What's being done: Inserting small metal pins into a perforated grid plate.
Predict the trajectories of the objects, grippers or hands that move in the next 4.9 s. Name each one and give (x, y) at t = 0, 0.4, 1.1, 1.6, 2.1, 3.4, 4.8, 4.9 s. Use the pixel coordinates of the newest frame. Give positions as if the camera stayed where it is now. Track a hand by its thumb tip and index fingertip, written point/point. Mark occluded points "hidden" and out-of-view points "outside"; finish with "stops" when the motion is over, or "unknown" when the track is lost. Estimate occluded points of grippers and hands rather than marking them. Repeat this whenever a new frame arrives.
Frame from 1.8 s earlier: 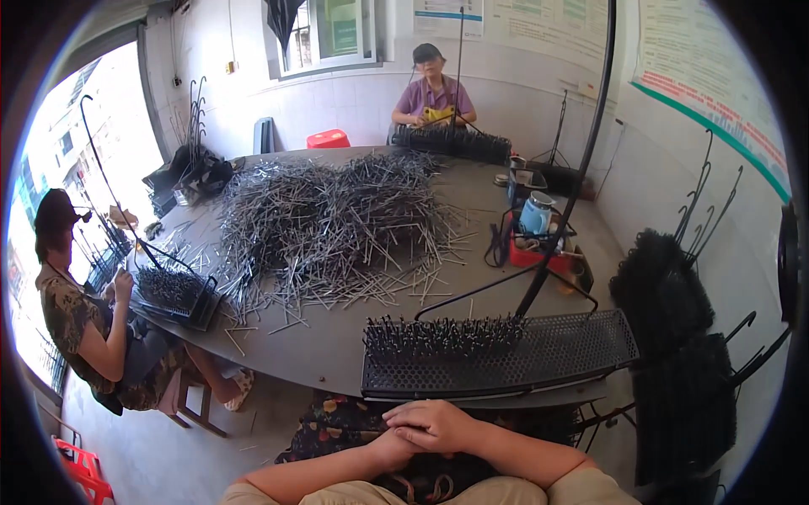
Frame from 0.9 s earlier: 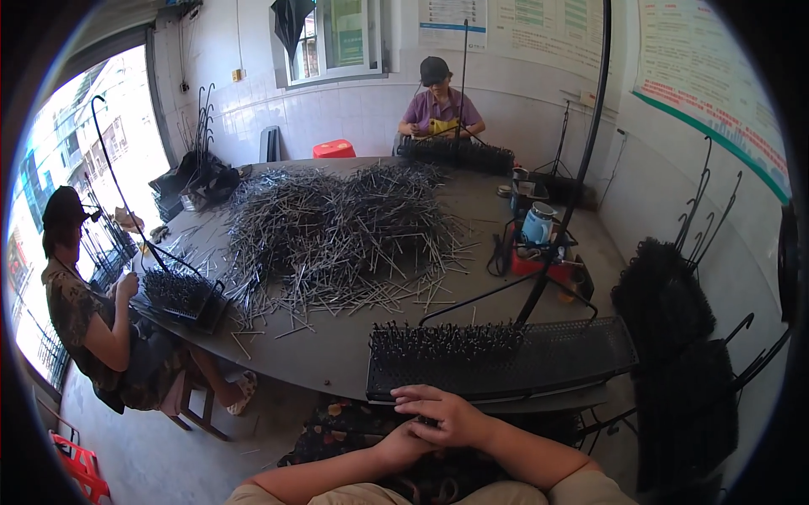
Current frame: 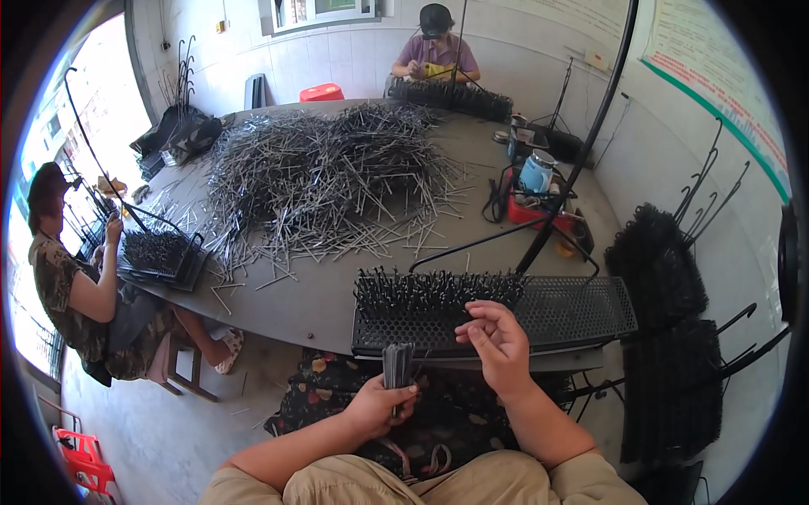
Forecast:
bundle of metal pins: (397, 367) (405, 369) (420, 372) (419, 358) (412, 364) (415, 371) stops
small bunch of metal pins: hidden hidden (439, 368) (505, 293) (494, 294) hidden hidden hidden
small bunch of metal pins: hidden hidden hidden hidden hidden (443, 365) (510, 306) (510, 308)
left hand: (413, 390)/(419, 389) (427, 427)/(435, 418) (435, 389)/(438, 384) (434, 378)/(434, 373) (430, 383)/(431, 380) (430, 389)/(434, 387) stops
right hand: (469, 334)/(469, 317) (409, 406)/(400, 382) (451, 359)/(450, 350) (503, 297)/(516, 283) (492, 295)/(500, 286) (504, 299)/(512, 289) (533, 296)/(537, 289) (529, 297)/(531, 290)

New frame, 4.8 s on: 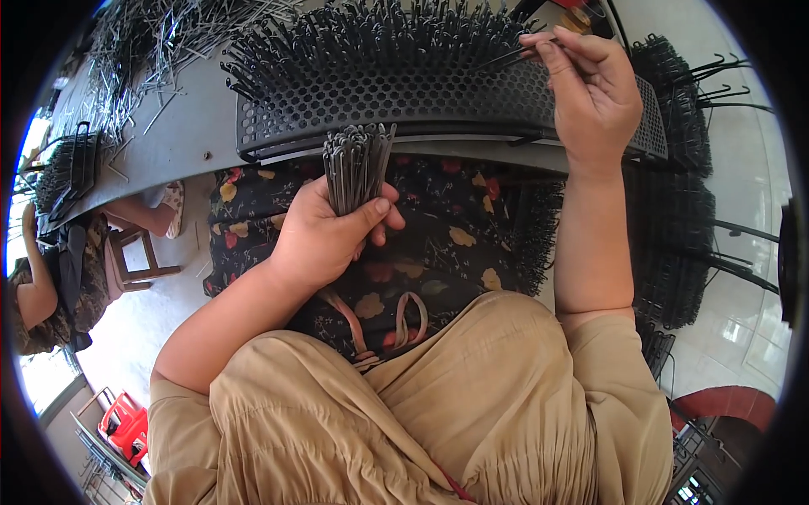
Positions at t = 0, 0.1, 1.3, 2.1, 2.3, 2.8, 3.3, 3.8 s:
small bunch of metal pins: hidden hidden hidden (543, 36) (534, 29) (516, 25) hidden hidden
metal pin: hidden hidden hidden hidden (393, 156) (394, 157) (395, 158) (558, 47)
right hand: (557, 46)/(564, 37) (551, 45)/(556, 33) (449, 95)/(444, 76) (540, 41)/(567, 15) (539, 34)/(556, 7) (527, 28)/(533, 16) (468, 98)/(465, 85) (552, 54)/(588, 32)

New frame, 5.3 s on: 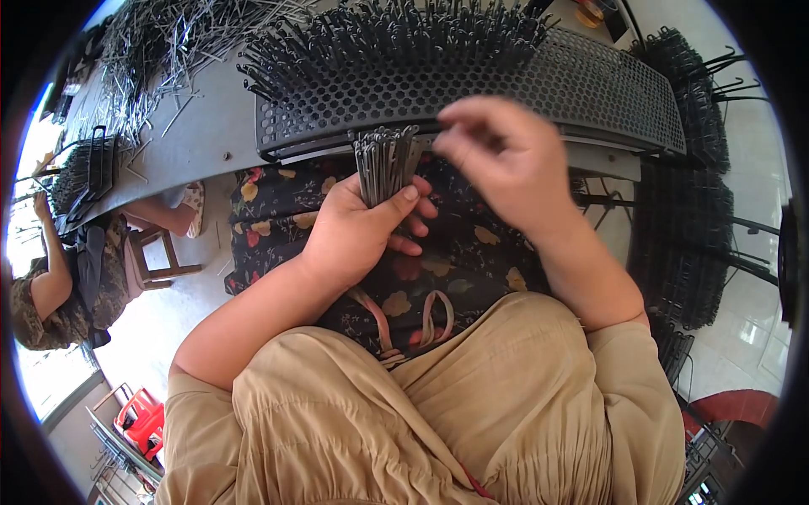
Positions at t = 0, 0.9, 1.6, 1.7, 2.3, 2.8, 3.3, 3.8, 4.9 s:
bundle of metal pins: (384, 167) (377, 165) (380, 172) (381, 172) (360, 170) (345, 169) (224, 218) (226, 201) (218, 197)
small bunch of metal pins: hidden (457, 154) (440, 166) (441, 167) (554, 61) hidden hidden hidden hidden
metal pin: hidden hidden hidden hidden hidden (421, 143) (231, 49) (228, 35) hidden
metal pin: hidden hidden hidden hidden hidden (409, 141) (249, 171) (253, 164) (244, 161)
right hand: (452, 139)/(451, 119) (509, 93)/(512, 78) (453, 132)/(449, 120) (452, 134)/(448, 124) (578, 52)/(598, 44) (464, 101)/(465, 83) (252, 49)/(241, 15) (240, 34)/(225, 4) (231, 95)/(214, 92)

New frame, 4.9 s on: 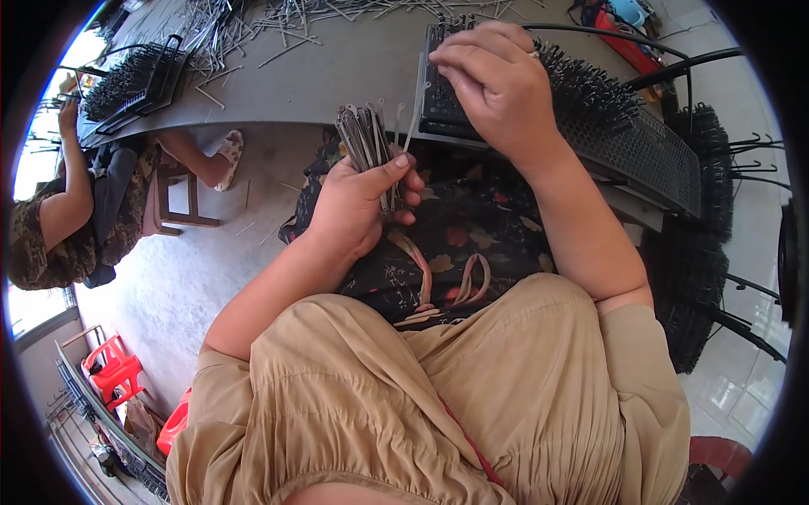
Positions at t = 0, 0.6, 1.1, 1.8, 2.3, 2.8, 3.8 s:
bundle of metal pins: (368, 145) (384, 147) (383, 148) (397, 149) (396, 150) (406, 151) (410, 149)
metal pin: (412, 124) (489, 29) hidden hidden hidden hidden hidden
metal pin: hidden hidden (402, 129) (480, 44) hidden hidden hidden
metal pin: hidden hidden hidden hidden hidden (468, 100) (494, 45)
left hand: (403, 155)/(406, 162) (417, 160)/(420, 165) (417, 163)/(422, 167) (421, 170)/(420, 166) (425, 170)/(421, 169) (431, 174)/(429, 171) (431, 175)/(429, 169)
right hand: (448, 65)/(441, 54) (489, 36)/(511, 23) (444, 87)/(443, 74) (483, 47)/(497, 35) (473, 61)/(469, 58) (495, 69)/(498, 57) (496, 47)/(513, 35)

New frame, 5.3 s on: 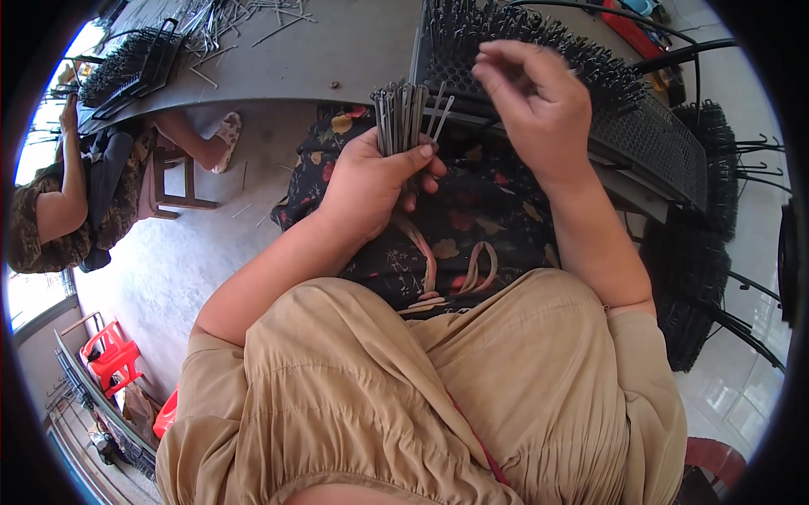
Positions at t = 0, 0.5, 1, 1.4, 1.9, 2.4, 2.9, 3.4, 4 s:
bundle of metal pins: (401, 122) (408, 124) (407, 123) (411, 123) (418, 121) (438, 129) (445, 133) hidden hidden
small bunch of metal pins: (439, 115) (537, 50) (499, 40) hidden hidden hidden hidden hidden hidden
small bunch of metal pins: hidden hidden hidden (444, 115) (457, 121) (478, 136) (544, 88) (564, 61) (554, 60)
left hand: (430, 148)/(430, 147) (432, 152)/(434, 151) (429, 147)/(434, 140) (430, 145)/(429, 136) (443, 148)/(444, 139) (463, 156)/(463, 148) (471, 160)/(467, 156) unknown
right hand: (477, 71)/(478, 37) (567, 48)/(583, 30) (513, 32)/(515, 14) (513, 35)/(510, 16) (467, 111)/(467, 92) (480, 127)/(476, 111) (586, 71)/(595, 53) (597, 53)/(607, 43) (578, 48)/(591, 38)

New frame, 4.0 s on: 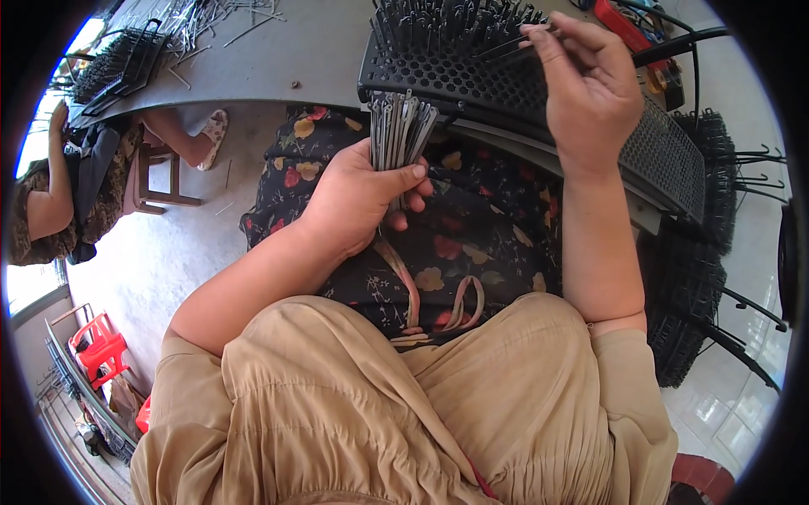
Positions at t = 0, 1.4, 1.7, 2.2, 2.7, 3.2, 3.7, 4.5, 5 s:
small bunch of metal pins: (514, 44) (472, 30) hidden hidden hidden hidden hidden hidden hidden
small bunch of metal pins: hidden hidden hidden (428, 124) (442, 131) (543, 85) (558, 66) (557, 71) (549, 65)
right hand: (543, 29)/(558, 17) (493, 28)/(485, 10) (503, 52)/(497, 33) (480, 93)/(480, 67) (453, 120)/(449, 94) (599, 74)/(600, 56) (610, 71)/(614, 58) (600, 79)/(609, 70) (595, 63)/(597, 46)

